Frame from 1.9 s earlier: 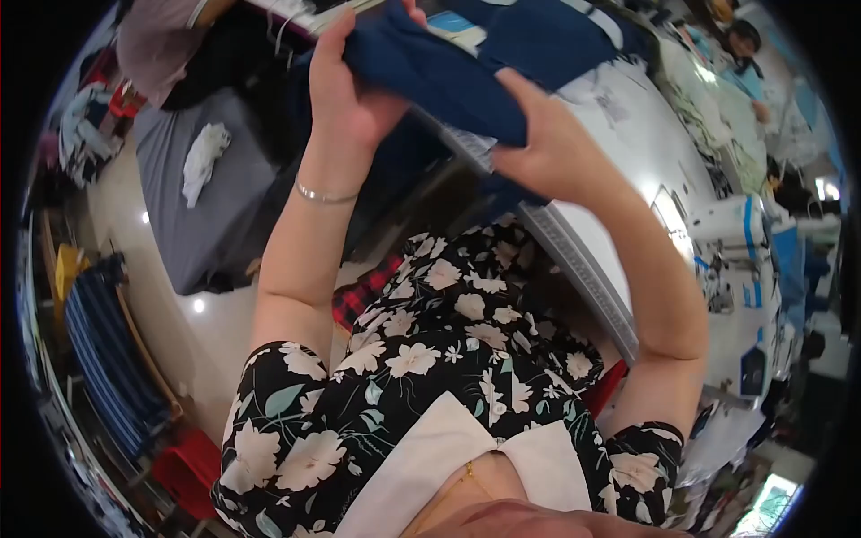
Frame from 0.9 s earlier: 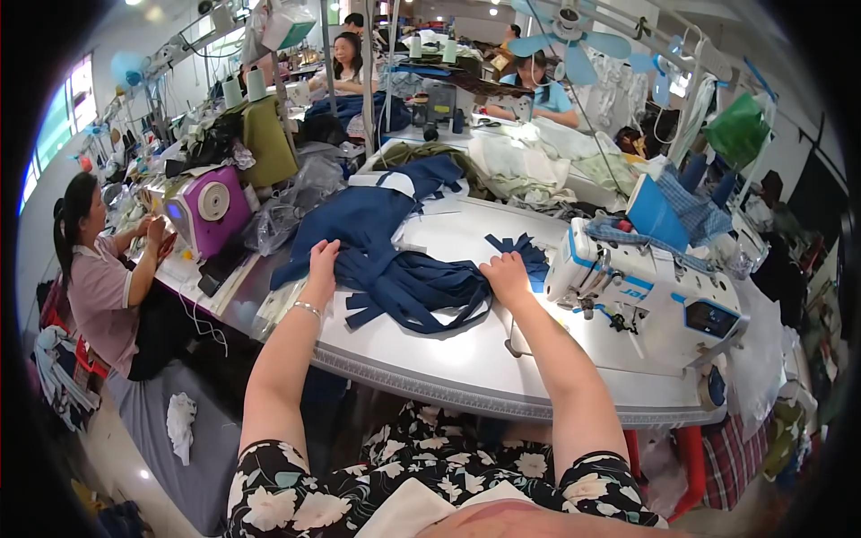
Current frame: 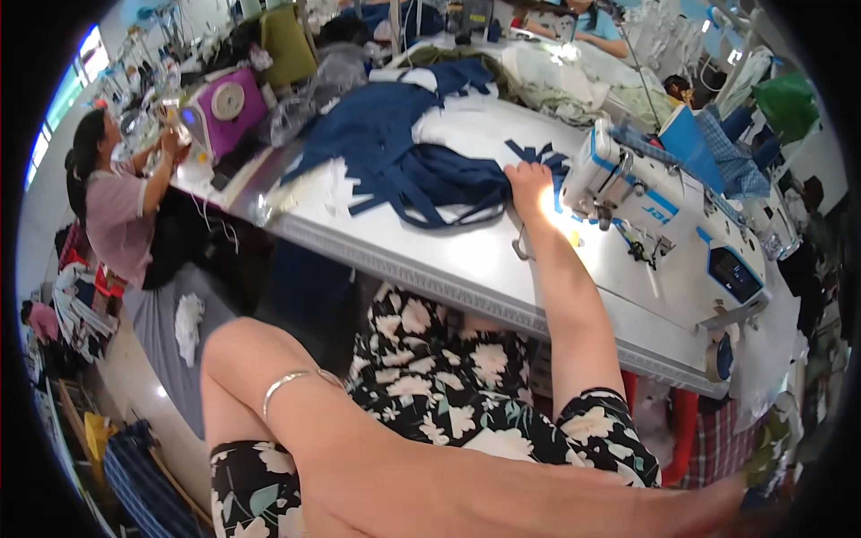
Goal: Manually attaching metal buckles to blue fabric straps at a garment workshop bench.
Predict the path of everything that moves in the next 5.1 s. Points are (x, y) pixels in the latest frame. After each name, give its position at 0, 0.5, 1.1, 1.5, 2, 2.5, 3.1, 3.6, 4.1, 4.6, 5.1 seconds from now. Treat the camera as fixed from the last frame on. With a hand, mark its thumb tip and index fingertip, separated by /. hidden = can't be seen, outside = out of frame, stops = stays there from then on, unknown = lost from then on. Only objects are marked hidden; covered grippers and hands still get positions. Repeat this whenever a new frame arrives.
stack of navy fabric panels: (363, 128) (363, 128) (363, 128) (362, 109) (357, 114) stops
left hand: outside (338, 456)/(522, 488) (444, 239)/(452, 209) (421, 143)/(421, 138) (401, 150)/(400, 140) (412, 244)/(410, 226) (418, 230)/(441, 235) (395, 218)/(411, 222) (412, 221)/(425, 226) (410, 217)/(429, 220) (413, 216)/(429, 215)
right hand: (513, 179)/(509, 178) (519, 184)/(513, 180) (518, 188)/(513, 183) (525, 191)/(517, 185) (535, 197)/(515, 163) (445, 223)/(450, 209) (433, 245)/(432, 235) (414, 213)/(423, 199) (427, 206)/(431, 196) (436, 195)/(438, 196) (433, 224)/(434, 217)

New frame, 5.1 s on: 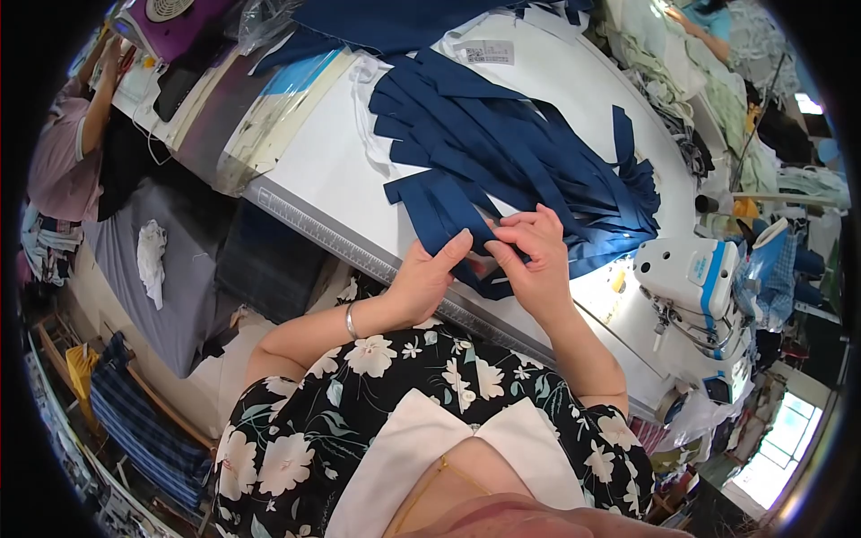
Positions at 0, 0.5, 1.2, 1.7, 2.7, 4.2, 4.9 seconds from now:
bundle of navy fabric straps: (498, 175) (495, 174) (485, 252) (473, 279) (474, 279) (468, 287) (485, 289)
left hand: (463, 233)/(483, 227) (459, 228)/(476, 211) (442, 223)/(448, 264) (445, 225)/(484, 237) (442, 227)/(432, 269) (451, 243)/(471, 255) (461, 233)/(497, 225)
right hand: (488, 250)/(492, 241) (492, 252)/(496, 245) (503, 182)/(510, 175) (493, 228)/(500, 217) (521, 175)/(533, 169) (488, 301)/(495, 291) (495, 247)/(510, 241)

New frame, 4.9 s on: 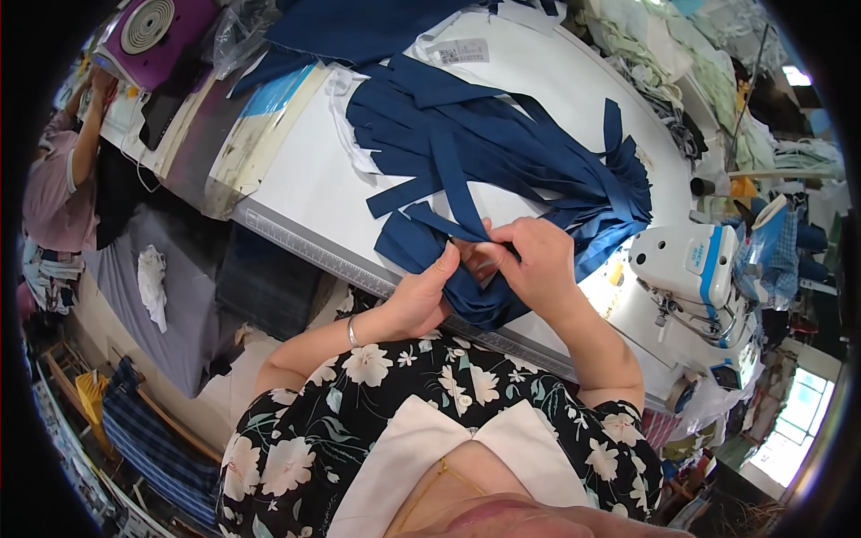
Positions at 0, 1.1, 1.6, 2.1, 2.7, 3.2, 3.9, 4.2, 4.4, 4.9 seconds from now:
bundle of navy fabric straps: (478, 293) (485, 291) (484, 293) (484, 295) (477, 294) (487, 283) (497, 292) (494, 290) (495, 289) (483, 294)
smaller bunch of navy fabric straps: (491, 137) (491, 137) (491, 137) (491, 137) (491, 137) (491, 137) (475, 133) (460, 129) (457, 128) (463, 123)
left hand: (447, 239)/(485, 228) (422, 228)/(452, 261) (432, 224)/(468, 210) (436, 226)/(468, 251) (459, 237)/(498, 233) (451, 247)/(471, 222) (432, 232)/(439, 271) (432, 231)/(440, 270) (433, 228)/(445, 266) (438, 230)/(473, 232)
right hand: (483, 251)/(497, 244) (504, 185)/(510, 176) (504, 237)/(499, 232) (497, 236)/(510, 231) (484, 289)/(482, 275) (494, 248)/(496, 239) (509, 85)/(510, 78) (463, 113)/(477, 103) (471, 116)/(486, 107) (473, 263)/(453, 244)

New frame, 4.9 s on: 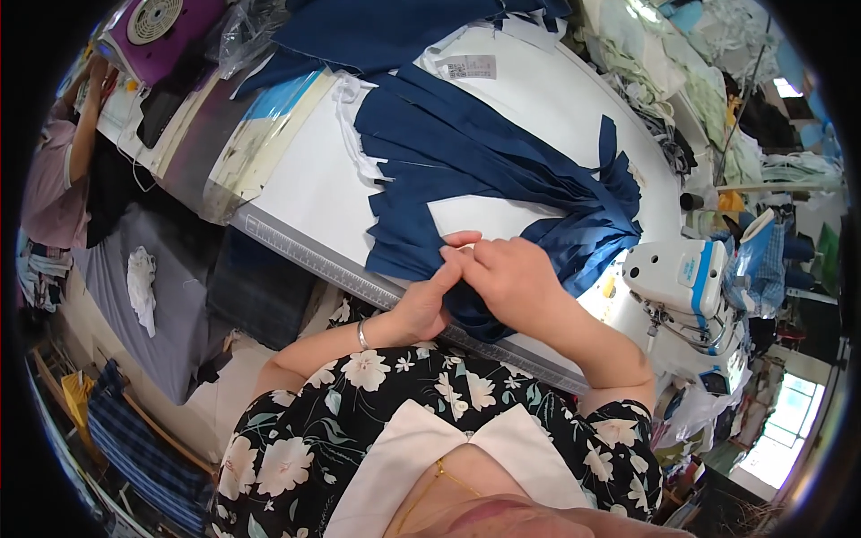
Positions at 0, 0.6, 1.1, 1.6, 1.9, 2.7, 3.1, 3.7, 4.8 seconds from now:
bundle of navy fabric straps: (484, 307) (493, 305) (493, 303) (486, 303) (498, 300) (495, 299) (509, 312) outside (268, 320)
smaller bunch of navy fabric straps: (484, 145) (484, 145) (484, 145) (484, 145) (484, 145) (484, 145) (508, 125) (571, 138) (568, 112)
left hand: (441, 243)/(473, 246) (447, 249)/(458, 272) (441, 247)/(468, 261) (441, 250)/(473, 269) (442, 248)/(451, 286) (455, 261)/(475, 262) (449, 265)/(466, 302) (182, 172)/(298, 245) outside
right hand: (475, 276)/(456, 258) (486, 178)/(488, 157) (488, 190)/(495, 184) (495, 278)/(497, 269) (485, 174)/(490, 163) (491, 242)/(494, 207) (518, 140)/(533, 115) (503, 80)/(504, 47) (344, 232)/(331, 200)

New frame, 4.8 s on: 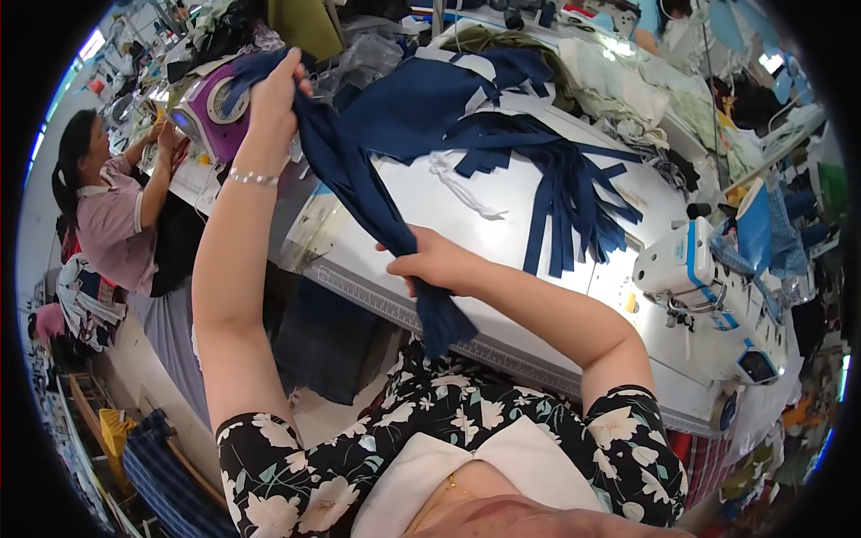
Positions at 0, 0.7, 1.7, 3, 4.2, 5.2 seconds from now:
bundle of navy fabric straps: (357, 188) (364, 147) (339, 189) stops
smaller bunch of navy fabric straps: (552, 161) (552, 161) (553, 211) (538, 197) (523, 213) (536, 225)
left hand: (301, 50)/(301, 64) (377, 175)/(353, 138) (426, 244)/(412, 199) (497, 258)/(508, 255) (464, 252)/(476, 255) (461, 265)/(462, 258)
right hand: (389, 268)/(379, 249) (322, 191)/(324, 179) (537, 231)/(542, 198) (522, 224)/(518, 215) (513, 225)/(517, 226) (521, 262)/(531, 255)

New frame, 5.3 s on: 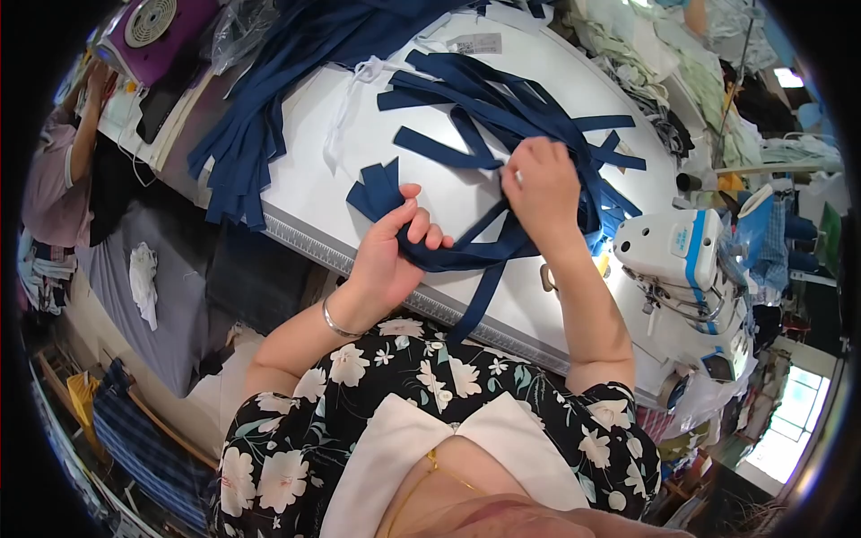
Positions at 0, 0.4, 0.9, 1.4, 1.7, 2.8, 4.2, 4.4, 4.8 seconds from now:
smaller bunch of navy fabric straps: (518, 168) (524, 169) (523, 186) (512, 186) (509, 195) (499, 206) (504, 204) stops
left hand: (414, 202)/(418, 191) (435, 204)/(455, 202) (417, 190)/(434, 198) (410, 185)/(441, 175) (422, 184)/(461, 180) (442, 197)/(457, 193) (439, 193)/(454, 197) (442, 200)/(456, 201) (441, 200)/(454, 201)
right hand: (510, 173)/(516, 170) (520, 164)/(521, 161) (488, 189)/(488, 185) (487, 140)/(490, 132) (474, 210)/(473, 200) (477, 214)/(485, 206) (532, 124)/(541, 122) (533, 124)/(540, 125) (522, 121)/(528, 120)

